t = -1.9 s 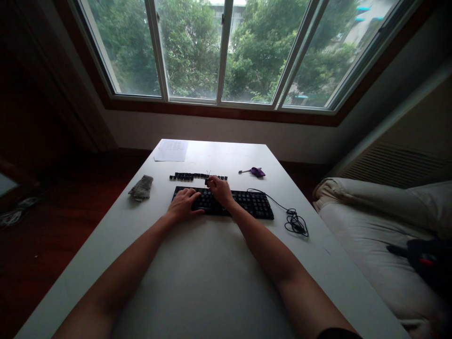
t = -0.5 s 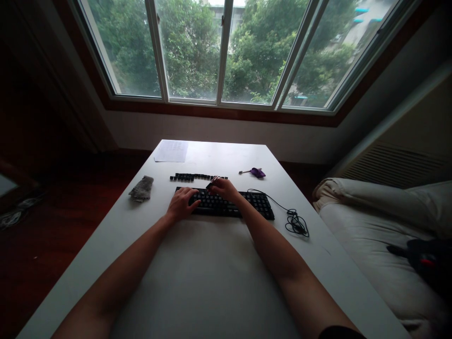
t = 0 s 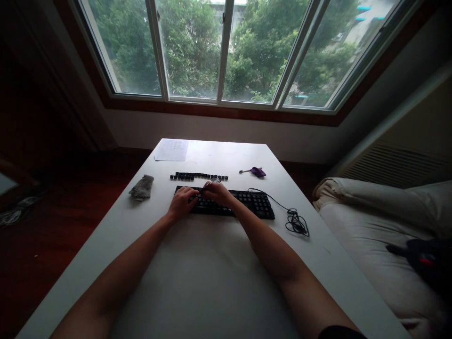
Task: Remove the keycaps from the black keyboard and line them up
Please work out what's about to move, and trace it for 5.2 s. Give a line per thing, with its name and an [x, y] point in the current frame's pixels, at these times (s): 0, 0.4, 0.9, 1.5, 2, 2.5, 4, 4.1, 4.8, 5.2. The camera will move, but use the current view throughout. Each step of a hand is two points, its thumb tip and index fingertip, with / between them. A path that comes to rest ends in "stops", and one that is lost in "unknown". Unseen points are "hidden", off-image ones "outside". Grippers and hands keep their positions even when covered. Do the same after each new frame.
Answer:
wire keycap puller: [207, 187] [208, 186] [212, 185] [217, 182] [218, 181] [219, 181] [214, 179] [214, 179] [211, 184] [212, 184]
black keycap: [200, 193] [199, 193] [198, 195] [192, 193] [192, 182] [198, 175] [195, 179] stops
left hand: [197, 198]/[200, 194] [197, 198]/[200, 195] [198, 199]/[200, 196] [193, 198]/[194, 197] [191, 185]/[192, 183] [197, 178]/[199, 178] [205, 198]/[207, 193] [205, 198]/[206, 193] [206, 200]/[206, 195] [206, 205]/[206, 194]
right hand: [204, 193]/[204, 192] [204, 193]/[204, 192] [210, 190]/[210, 189] [218, 184]/[218, 183] [218, 184]/[219, 182] [219, 183]/[219, 183] [213, 182]/[212, 182] [212, 182]/[211, 182] [211, 187]/[209, 187] [212, 187]/[211, 188]

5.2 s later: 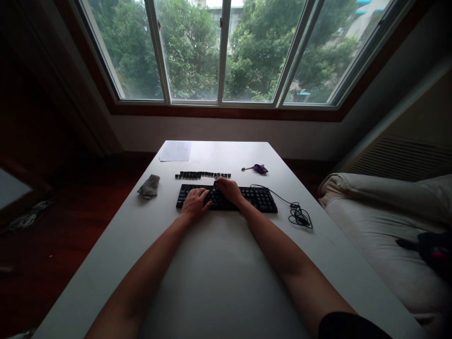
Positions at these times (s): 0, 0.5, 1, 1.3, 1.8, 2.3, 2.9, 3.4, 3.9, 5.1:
black keycap: hidden hidden [217, 187] [218, 186] [218, 185] [217, 184] [212, 189] [212, 189] [211, 190] [200, 179]
left hand: [211, 202]/[211, 191] [211, 203]/[211, 193] [212, 196]/[210, 192] [210, 193]/[210, 192] [209, 196]/[210, 191] [209, 195]/[210, 187] [210, 195]/[210, 193] [210, 195]/[209, 195] [211, 196]/[211, 194] [200, 182]/[201, 180]

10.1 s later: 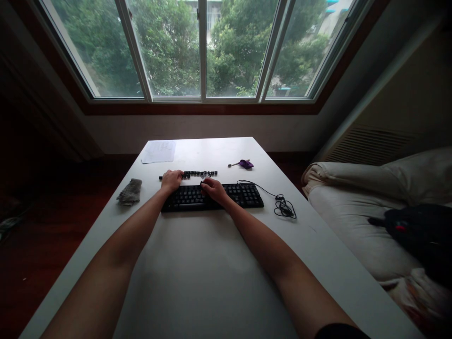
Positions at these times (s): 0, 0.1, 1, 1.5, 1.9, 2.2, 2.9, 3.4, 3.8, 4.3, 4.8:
left hand: [181, 177]/[184, 174] [181, 176]/[184, 174] [183, 177]/[186, 175] [190, 188]/[192, 185] [192, 198]/[193, 189] [192, 201]/[192, 190] [197, 210]/[199, 193] [196, 210]/[199, 193] [191, 211]/[195, 194] [193, 211]/[197, 194] [194, 209]/[197, 194]
right hand: [202, 185]/[203, 187] [202, 185]/[203, 187] [202, 185]/[203, 187] [202, 185]/[203, 187] [205, 181]/[204, 180] [205, 182]/[202, 179] [206, 178]/[203, 177] [204, 184]/[202, 182] [201, 184]/[200, 184] [204, 182]/[204, 184] [206, 180]/[206, 183]

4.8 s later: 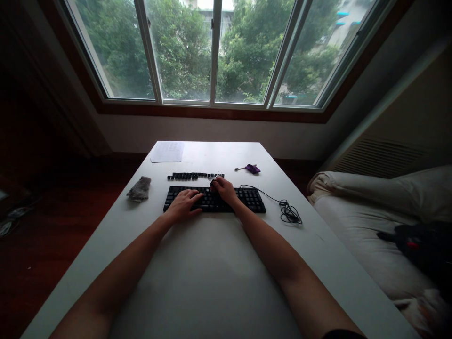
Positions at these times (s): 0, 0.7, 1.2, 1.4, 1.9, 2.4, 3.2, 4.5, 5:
black keycap: [210, 186] [205, 190] [201, 191] [201, 191] hidden hidden hidden hidden hidden
left hand: [201, 210]/[205, 195] [198, 200]/[200, 191] stops
right hand: [214, 182]/[214, 185] [209, 186]/[208, 187] [205, 190]/[204, 189] stops

